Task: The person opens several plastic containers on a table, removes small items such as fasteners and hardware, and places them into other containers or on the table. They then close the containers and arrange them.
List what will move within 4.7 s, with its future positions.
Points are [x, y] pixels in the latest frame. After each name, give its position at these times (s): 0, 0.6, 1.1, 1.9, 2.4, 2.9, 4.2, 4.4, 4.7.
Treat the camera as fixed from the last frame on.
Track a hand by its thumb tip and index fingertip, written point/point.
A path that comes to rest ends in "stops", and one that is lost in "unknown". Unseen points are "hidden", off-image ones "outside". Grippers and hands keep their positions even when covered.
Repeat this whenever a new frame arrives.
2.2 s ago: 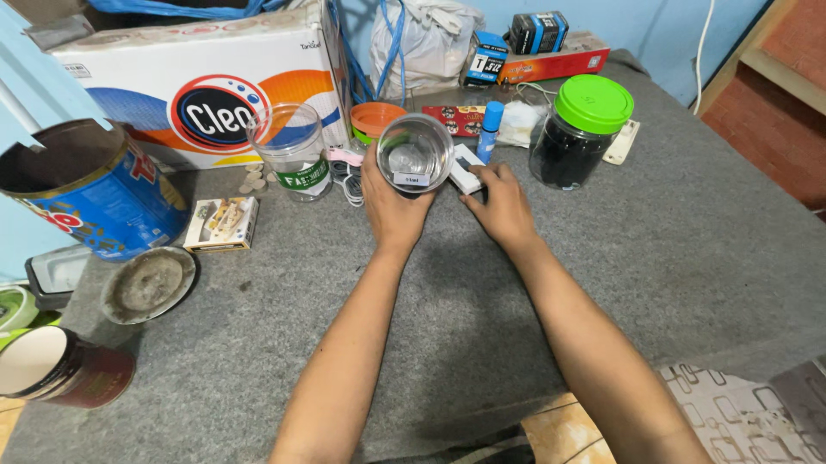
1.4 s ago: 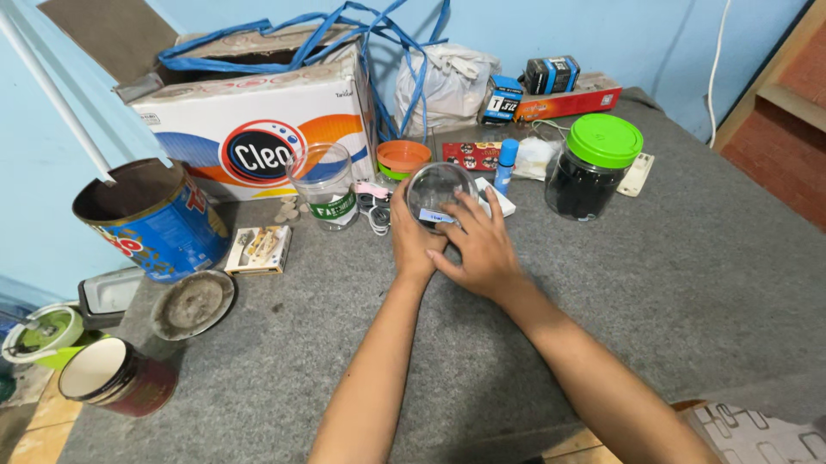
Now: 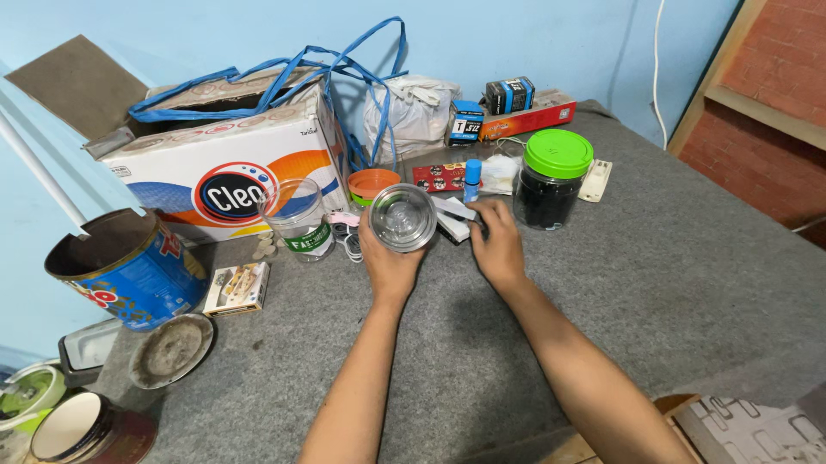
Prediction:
clear plastic jar: [401, 218] [403, 218] [393, 217] [409, 145] [433, 138] [440, 149] stops
blue glue stick: [471, 180] [471, 180] [471, 180] [471, 180] [471, 180] [471, 180] [485, 179] [499, 176] [495, 179]
left hand: [429, 238]/[373, 205] [428, 237]/[373, 204] [430, 235]/[352, 208] [431, 168]/[378, 140] [450, 163]/[401, 130] [443, 164]/[397, 139] [454, 250]/[440, 203] [455, 251]/[447, 203] [462, 242]/[455, 205]
right hand: [472, 224]/[470, 204] [462, 244]/[462, 217] [439, 248]/[438, 220] [440, 235]/[454, 193] [453, 241]/[463, 206] [446, 242]/[469, 204] [481, 212]/[474, 198] [492, 208]/[488, 197] [492, 214]/[489, 201]

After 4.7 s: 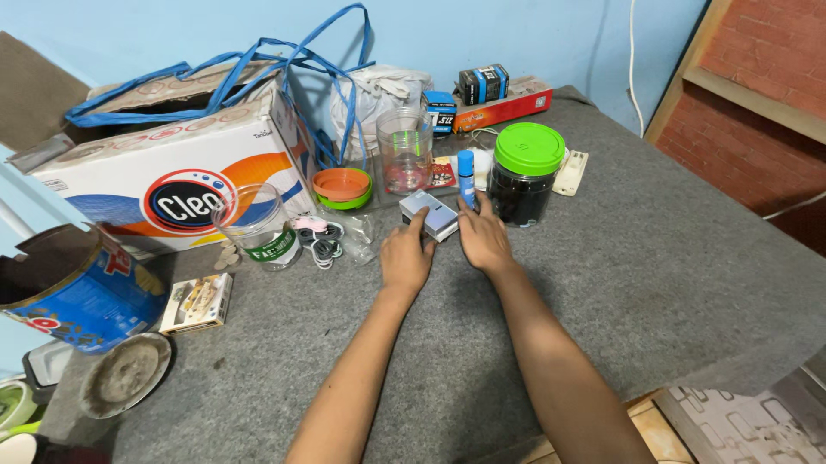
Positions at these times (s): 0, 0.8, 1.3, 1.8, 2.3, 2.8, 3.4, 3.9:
small grey-blue box: [430, 211] [433, 210] [429, 211] [424, 210] [420, 208] [424, 206] [427, 204] [440, 198]
small white box: [440, 231] [435, 227] [432, 229] [429, 224] [425, 221] [428, 220] [429, 219] [436, 213]
left hand: [434, 245]/[424, 207] [443, 235]/[414, 195] [428, 228]/[400, 200] [416, 228]/[393, 203] [417, 234]/[393, 204] [414, 231]/[394, 204] [416, 239]/[395, 202] [429, 244]/[404, 202]
right hand: [464, 214]/[461, 199] [456, 208]/[463, 206] [457, 207]/[476, 207] [442, 229]/[459, 206] [442, 239]/[454, 201] [445, 232]/[456, 198] [443, 231]/[449, 229] [436, 249]/[440, 233]

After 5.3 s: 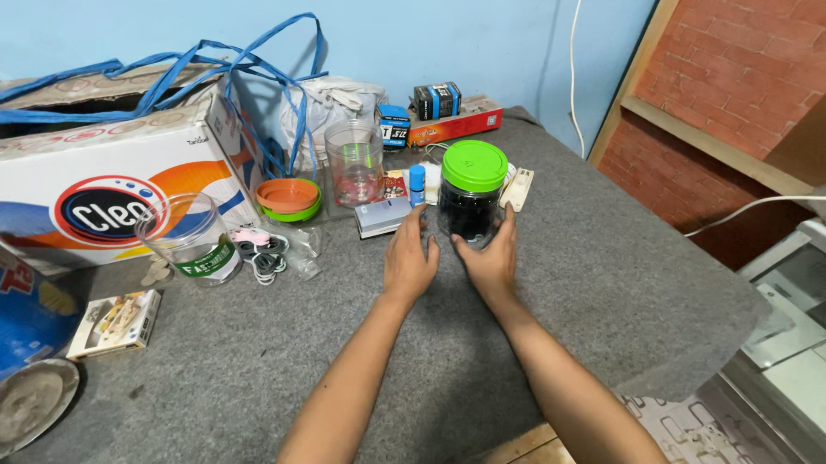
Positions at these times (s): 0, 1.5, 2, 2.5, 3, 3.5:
plastic jar with black contents: [469, 214] [465, 223] [449, 229] [331, 277] [322, 281] [302, 263]
green jar lid: [474, 165] [469, 181] [443, 183] [330, 234] [314, 245] [323, 243]
left hand: [432, 240]/[420, 204] [436, 236]/[414, 204] [457, 248]/[409, 196] [365, 280]/[296, 221] [345, 279]/[274, 230] [343, 282]/[269, 228]
right hand: [456, 240]/[511, 204] [443, 245]/[501, 197] [432, 251]/[484, 193] [362, 312]/[385, 218] [297, 286]/[348, 210] [321, 280]/[365, 206]

